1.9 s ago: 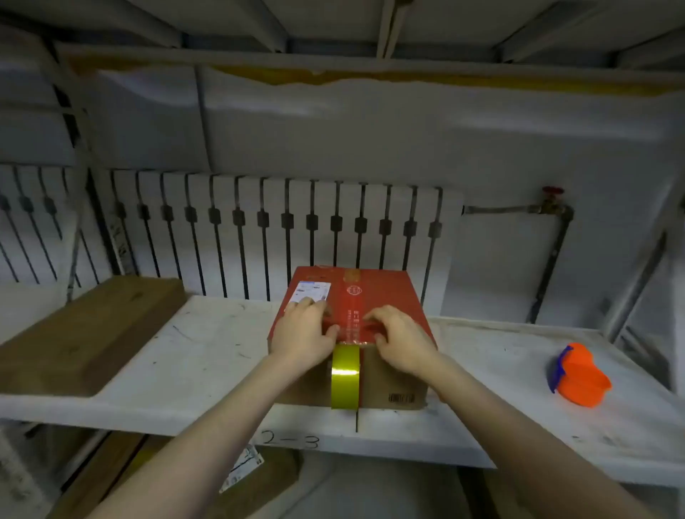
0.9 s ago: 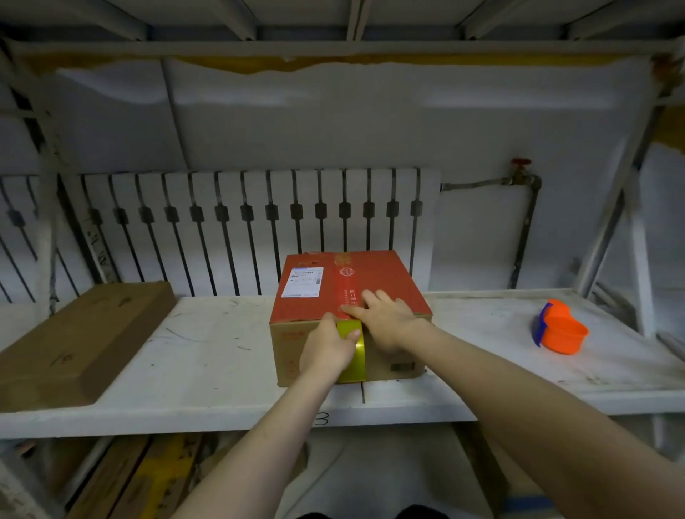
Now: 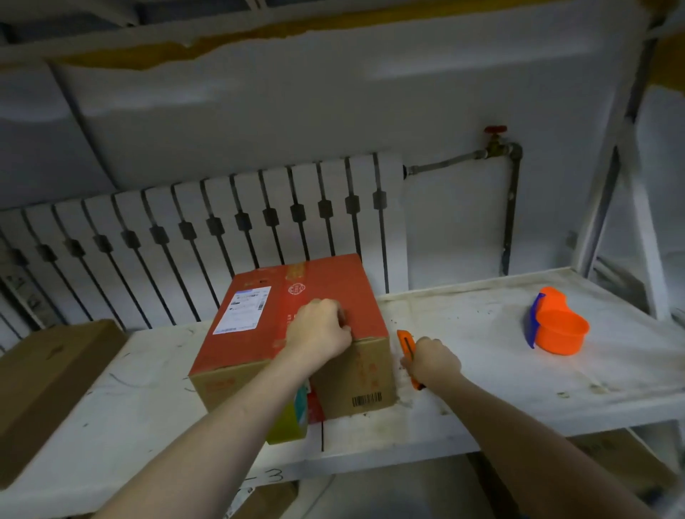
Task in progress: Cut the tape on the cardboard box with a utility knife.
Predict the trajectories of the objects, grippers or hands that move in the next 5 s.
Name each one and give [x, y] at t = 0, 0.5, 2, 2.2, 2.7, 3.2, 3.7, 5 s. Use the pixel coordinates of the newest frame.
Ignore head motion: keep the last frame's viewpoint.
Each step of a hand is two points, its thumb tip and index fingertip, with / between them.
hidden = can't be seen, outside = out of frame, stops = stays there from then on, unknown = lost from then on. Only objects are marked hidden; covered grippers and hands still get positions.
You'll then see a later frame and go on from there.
yellow tape roll: [290, 421] [290, 421] [283, 405] [283, 405] [292, 436] [282, 445] [287, 443] [277, 443]
orange utility knife: [410, 356] [408, 295] [279, 329] [261, 339] [261, 354] [261, 356] [320, 385] [348, 377]
left hand: [347, 322]/[345, 317] [361, 302]/[356, 297] [260, 353]/[251, 356] [272, 371]/[274, 380] [278, 394]/[269, 406] [293, 394]/[285, 396] [284, 383]/[276, 395] [293, 385]/[279, 393]
right hand: [402, 357]/[418, 358] [403, 311]/[409, 310] [302, 326]/[310, 341] [284, 335]/[297, 352] [282, 346]/[295, 351] [283, 348]/[293, 360] [343, 378]/[360, 369] [364, 362]/[367, 354]

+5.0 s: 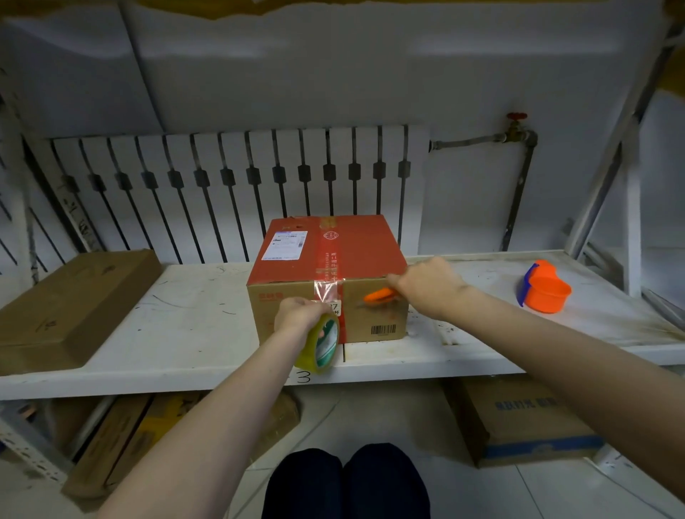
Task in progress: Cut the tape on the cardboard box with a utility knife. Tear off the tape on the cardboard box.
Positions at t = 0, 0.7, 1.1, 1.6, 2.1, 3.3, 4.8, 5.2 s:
yellow tape roll: [318, 344] [292, 345] [292, 237] [281, 244] [278, 253] stops
orange utility knife: [382, 294] [368, 253] stops
left hand: [333, 302]/[322, 307] [313, 305]/[304, 307] [310, 233]/[299, 223] [303, 261]/[303, 237] [310, 302]/[309, 290] [317, 284]/[316, 273] [315, 293]/[314, 281] [323, 292]/[316, 279]
right hand: [394, 287]/[397, 282] [384, 259]/[384, 250] [358, 260]/[349, 262] [353, 308]/[347, 305] [342, 307]/[336, 300] [329, 291]/[339, 276] [324, 291]/[335, 278] [330, 290]/[334, 275]

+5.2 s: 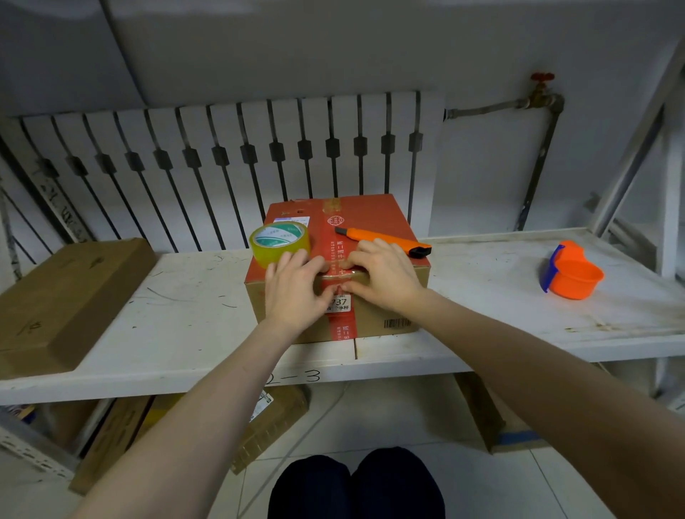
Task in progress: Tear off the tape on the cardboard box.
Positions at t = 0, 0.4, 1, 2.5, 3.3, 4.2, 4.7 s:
left hand: [333, 285]/[324, 271] [325, 297]/[322, 271] [333, 281]/[324, 256] [308, 277]/[318, 260] [313, 281]/[323, 258] [330, 286]/[319, 262] [326, 290]/[315, 262]
right hand: [340, 284]/[344, 266] [340, 306]/[351, 268] [337, 288]/[341, 259] [333, 284]/[322, 254] [337, 256]/[334, 249] [344, 296]/[349, 264] [342, 292]/[349, 266]

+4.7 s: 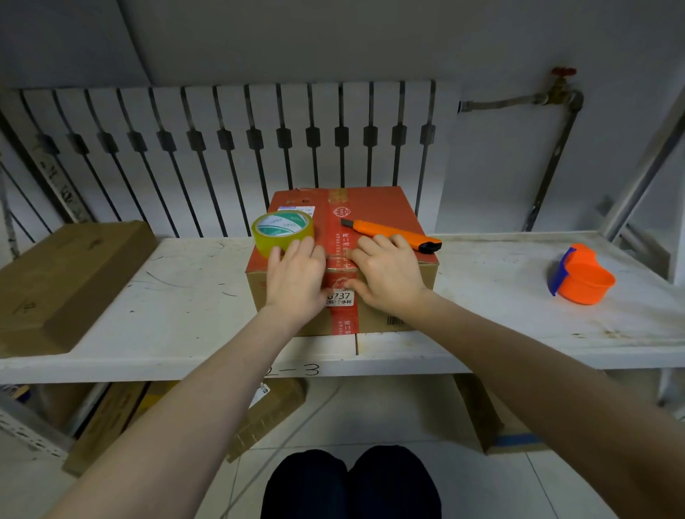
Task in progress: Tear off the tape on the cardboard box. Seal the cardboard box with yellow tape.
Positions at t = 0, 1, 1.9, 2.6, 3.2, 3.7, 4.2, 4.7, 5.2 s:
yellow tape roll: [283, 231] [343, 220] [351, 240] [352, 270] [366, 269] [366, 270] [365, 275] [381, 266] [368, 267]
left hand: [330, 282]/[320, 253] [347, 232]/[347, 219] [350, 253]/[352, 254] [349, 239]/[356, 236] [359, 250]/[366, 247] [353, 248]/[359, 248] [350, 255]/[350, 252] [376, 273]/[389, 258] [375, 282]/[375, 261]
right hand: [346, 285]/[354, 259] [347, 210]/[357, 175] [387, 224]/[371, 205] [368, 252]/[355, 224] [390, 244]/[377, 217] [389, 243]/[377, 217] [386, 247]/[374, 223] [401, 237]/[386, 215] [373, 249]/[372, 248]

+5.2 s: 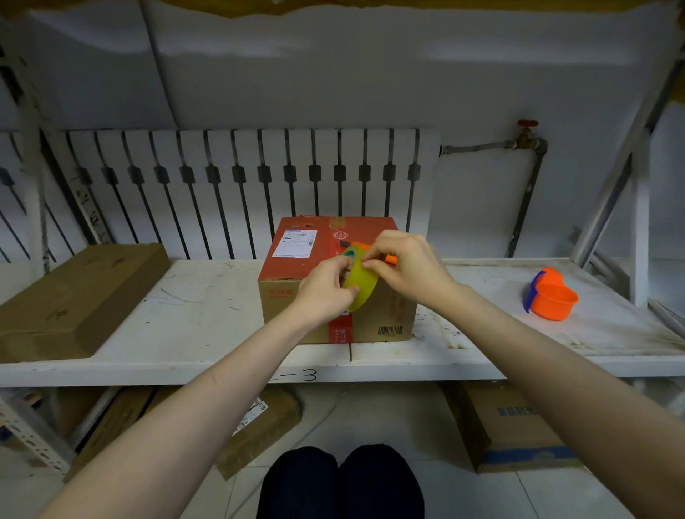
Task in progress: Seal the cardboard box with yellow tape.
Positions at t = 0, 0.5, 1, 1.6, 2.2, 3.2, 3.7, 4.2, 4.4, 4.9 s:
yellow tape roll: [359, 277] [347, 259] [329, 252] [329, 249] [340, 246] [328, 236] [326, 243] stops
left hand: [364, 288]/[364, 273] [361, 272]/[348, 258] [341, 249]/[346, 236] [332, 222]/[326, 209] [334, 207]/[336, 206] [320, 207]/[320, 203] [313, 221]/[321, 208] [312, 191]/[318, 201] [321, 194]/[323, 205] [320, 198]/[322, 207]
right hand: [362, 262]/[361, 261] [367, 235]/[366, 243] [348, 221]/[344, 229] [332, 195]/[329, 200] [362, 187]/[360, 192] [337, 200]/[332, 195] [331, 206]/[325, 203] [331, 205]/[326, 202] stops

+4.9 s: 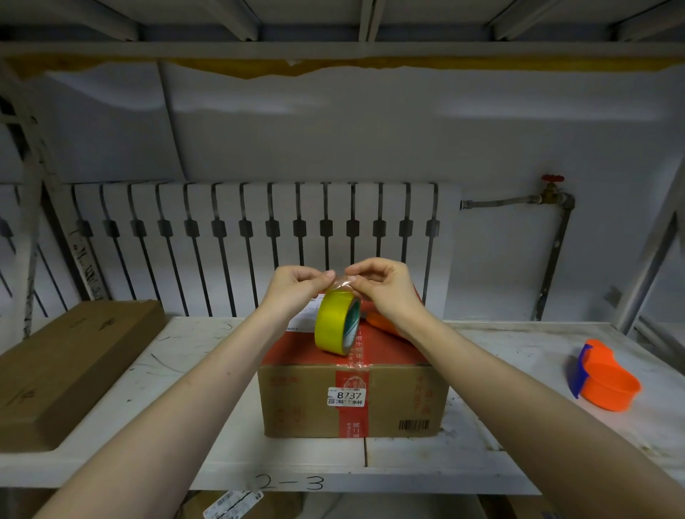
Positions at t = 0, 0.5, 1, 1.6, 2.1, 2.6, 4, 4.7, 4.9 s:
yellow tape roll: [337, 322] [337, 323] [337, 320] [338, 323] [337, 324] [338, 322] [371, 356] [431, 379] [446, 382]
left hand: [334, 270]/[336, 280] [329, 265]/[335, 277] [330, 265]/[335, 277] [334, 266]/[339, 278] [337, 279]/[338, 276] [332, 276]/[335, 277] [385, 322]/[376, 323] [412, 333]/[419, 348] [430, 341]/[428, 348]
right hand: [351, 280]/[346, 273] [349, 279]/[346, 266] [360, 262]/[353, 265] [342, 275]/[343, 276] [339, 276]/[341, 278] [344, 269]/[342, 276] [389, 329]/[388, 327] [455, 352]/[444, 333] [469, 360]/[456, 335]

